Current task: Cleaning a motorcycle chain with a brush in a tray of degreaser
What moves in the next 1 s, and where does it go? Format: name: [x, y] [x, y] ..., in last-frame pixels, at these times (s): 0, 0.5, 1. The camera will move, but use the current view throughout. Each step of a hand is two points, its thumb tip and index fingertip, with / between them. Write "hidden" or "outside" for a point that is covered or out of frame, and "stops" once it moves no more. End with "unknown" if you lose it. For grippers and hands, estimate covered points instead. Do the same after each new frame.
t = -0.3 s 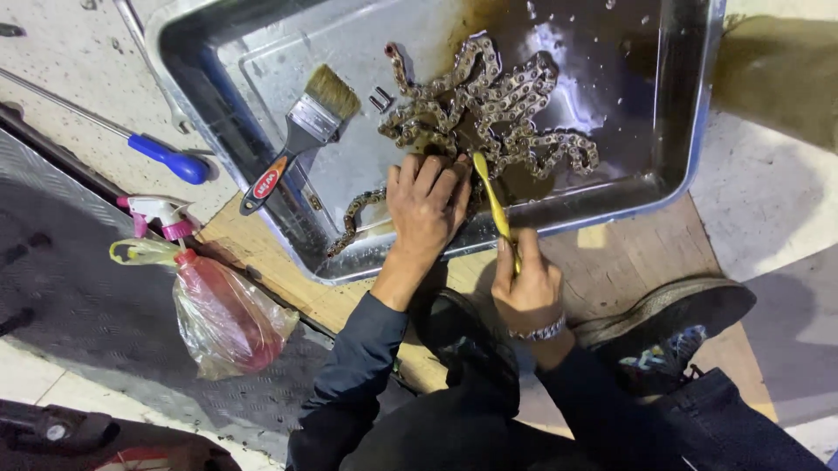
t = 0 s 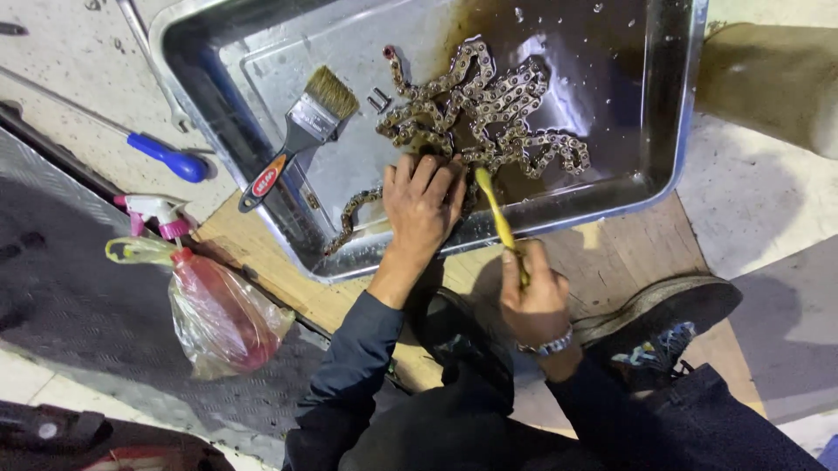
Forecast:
yellow toothbrush: [501, 225] [497, 271] [525, 280]
motorcycle chain: [474, 120] [480, 144] [479, 148]
left hand: [458, 169]/[452, 174] [422, 226]/[405, 151] [417, 207]/[413, 142]
right hand: [503, 259]/[509, 253] [518, 290]/[525, 278] [545, 282]/[542, 264]

